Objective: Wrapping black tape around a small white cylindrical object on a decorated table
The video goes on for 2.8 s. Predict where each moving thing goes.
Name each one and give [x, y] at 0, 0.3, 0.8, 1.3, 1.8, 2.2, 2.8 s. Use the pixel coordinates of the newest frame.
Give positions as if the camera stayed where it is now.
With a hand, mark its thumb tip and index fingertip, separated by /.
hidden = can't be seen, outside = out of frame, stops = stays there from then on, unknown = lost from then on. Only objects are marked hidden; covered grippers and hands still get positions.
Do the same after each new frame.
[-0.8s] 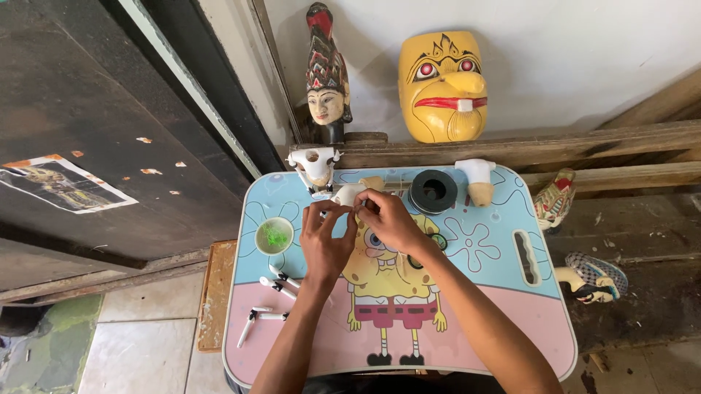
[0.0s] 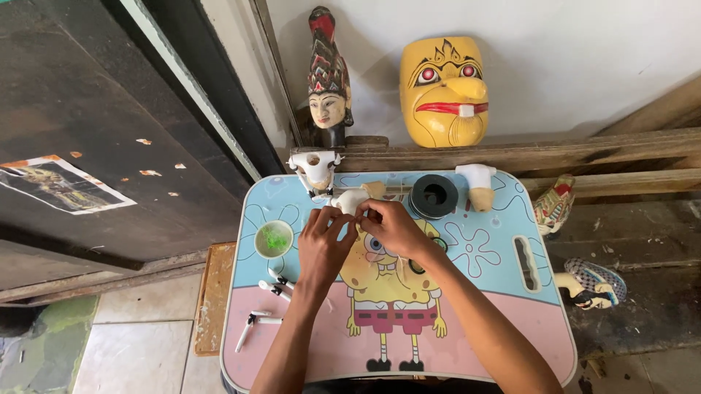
left hand: [349, 221]/[351, 222] [351, 224]/[352, 226] [356, 233]/[353, 237] [352, 239]/[349, 241] [362, 242]/[353, 234] [357, 236]/[352, 238] [356, 234]/[351, 238]

